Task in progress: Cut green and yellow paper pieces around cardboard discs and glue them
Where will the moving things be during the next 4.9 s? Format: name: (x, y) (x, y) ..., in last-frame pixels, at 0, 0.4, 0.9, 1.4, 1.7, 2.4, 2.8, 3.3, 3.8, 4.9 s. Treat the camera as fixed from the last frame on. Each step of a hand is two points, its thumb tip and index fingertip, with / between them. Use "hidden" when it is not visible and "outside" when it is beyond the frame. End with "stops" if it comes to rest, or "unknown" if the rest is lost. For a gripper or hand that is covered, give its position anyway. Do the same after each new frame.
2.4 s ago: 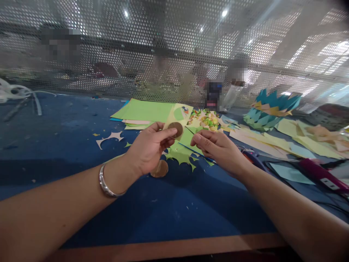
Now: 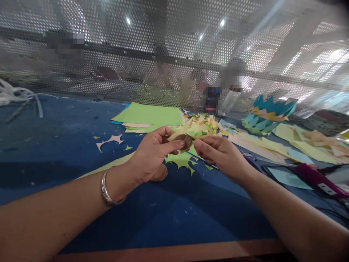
yellow paper scrap with holes: (200, 129) (199, 130) (199, 129) (199, 129) (197, 131) (196, 133) (191, 133) hidden hidden hidden
left hand: (188, 141)/(178, 142) (188, 142)/(178, 141) (188, 143)/(178, 137) (187, 143)/(178, 133) (187, 143)/(177, 131) (187, 143)/(184, 141) (187, 143)/(183, 143) (186, 142)/(177, 135) (187, 143)/(179, 128) (187, 145)/(180, 132)

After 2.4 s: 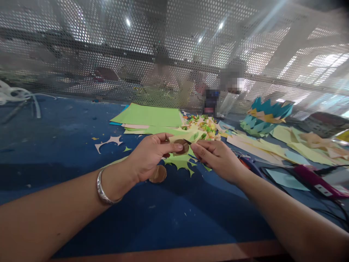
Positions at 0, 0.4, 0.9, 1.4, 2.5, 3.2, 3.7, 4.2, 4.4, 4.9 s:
small dark scissors: (190, 143) (190, 143) (190, 143) (191, 143) (191, 145) (190, 147) (196, 145) (200, 148) (201, 145) (202, 142)
brown cardboard disc: (181, 147) (180, 148) (179, 145) (180, 146) (181, 148) (180, 150) (173, 144) (180, 154) (184, 152) (178, 146)
yellow paper piece trimmed to a circle: (180, 138) (179, 138) (179, 136) (181, 136) (181, 139) (182, 141) (175, 135) (174, 137) stops
yellow paper scrap with holes: (195, 135) (191, 135) hidden hidden hidden hidden hidden (199, 161) stops
left hand: (186, 146)/(184, 143) (187, 145)/(183, 145) (185, 144)/(177, 137) (187, 145)/(178, 131) (187, 147)/(180, 134) (188, 150)/(181, 133) (180, 144)/(174, 128) (191, 158)/(189, 138) (191, 154)/(186, 142) (186, 145)/(184, 148)
right hand: (191, 146)/(203, 161) (191, 146)/(201, 161) (191, 145)/(202, 160) (191, 145)/(201, 160) (191, 147)/(207, 161) (191, 150)/(206, 162) (187, 152)/(203, 160) (186, 156)/(191, 153) (187, 154)/(194, 155) (193, 148)/(197, 152)

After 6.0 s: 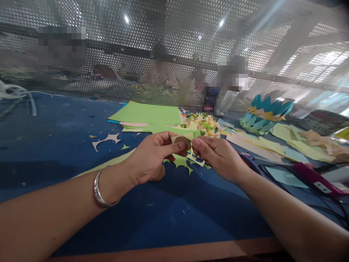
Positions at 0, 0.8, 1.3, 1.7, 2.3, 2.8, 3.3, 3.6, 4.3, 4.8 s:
yellow paper piece trimmed to a circle: (176, 138) (176, 138) (176, 137) (188, 140) (187, 140) (180, 135) (181, 137) (181, 138) hidden hidden
left hand: (188, 142)/(185, 146) (190, 143)/(187, 147) (190, 143)/(184, 148) (190, 143)/(184, 149) (190, 141)/(185, 148) (191, 144)/(189, 148) (192, 146)/(191, 148) (190, 147)/(191, 148) (193, 146)/(192, 151) (193, 149)/(194, 151)
right hand: (192, 140)/(197, 157) (195, 140)/(201, 159) (194, 141)/(204, 159) stops

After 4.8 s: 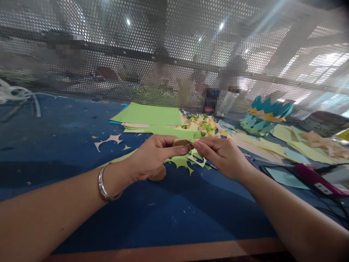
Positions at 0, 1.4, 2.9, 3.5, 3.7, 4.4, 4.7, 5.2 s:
brown cardboard disc: (182, 146) (183, 148) (177, 137) (183, 143) (184, 146) stops
left hand: (193, 150)/(195, 151) (193, 151)/(193, 150) (182, 133)/(182, 137) (188, 140)/(188, 144) (191, 144)/(190, 147) (191, 146)/(190, 149) (191, 146)/(190, 149) (191, 147)/(188, 151)
right hand: (194, 145)/(206, 158) (193, 146)/(206, 159) (195, 142)/(195, 156) (194, 143)/(199, 158) (193, 145)/(201, 159) (194, 146)/(204, 161) stops

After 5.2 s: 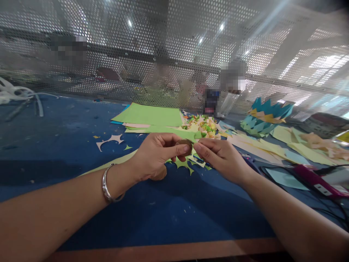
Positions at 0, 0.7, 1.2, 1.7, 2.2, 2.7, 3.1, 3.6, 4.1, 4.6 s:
small dark scissors: (193, 144) (193, 144) (192, 144) (190, 144) (198, 135) (203, 136) (204, 135) (209, 134) (212, 132) (208, 132)
brown cardboard disc: (184, 147) (183, 146) (182, 147) (180, 149) (182, 175) (179, 176) (175, 179) (174, 191) (166, 202) (163, 204)
left hand: (192, 147)/(189, 151) (191, 149)/(189, 153) (191, 151)/(188, 154) (189, 152)/(190, 153) (189, 188)/(192, 181) (185, 181)/(181, 172) (182, 188)/(179, 176) (182, 175)/(173, 175) (174, 191)/(168, 186) (174, 192)/(174, 185)
right hand: (194, 145)/(207, 160) (194, 146)/(207, 160) (193, 148)/(208, 160) (192, 147)/(204, 160) (200, 138)/(206, 152) (198, 139)/(212, 151) (201, 137)/(215, 148) (207, 135)/(221, 146) (209, 134)/(226, 145) (206, 136)/(220, 146)

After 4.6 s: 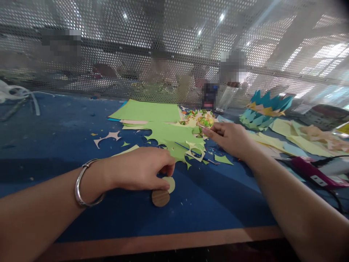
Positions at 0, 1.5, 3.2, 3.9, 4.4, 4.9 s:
small dark scissors: (204, 127) (199, 137) (176, 155) (180, 144) (181, 144) (191, 134)
creased brown cardboard disc: (154, 168) (154, 168) (154, 168) (166, 143) (167, 142) (167, 138)
green paper sheet with scalloped cutouts: (171, 135) (158, 102) hidden (170, 99) (176, 103) (169, 98)
left hand: (170, 186)/(170, 180) (152, 118)/(145, 113) unknown
right hand: (202, 130)/(216, 141) (194, 140)/(200, 145) (163, 165)/(168, 154) (165, 153)/(170, 137) (170, 150)/(173, 134) (178, 138)/(182, 136)

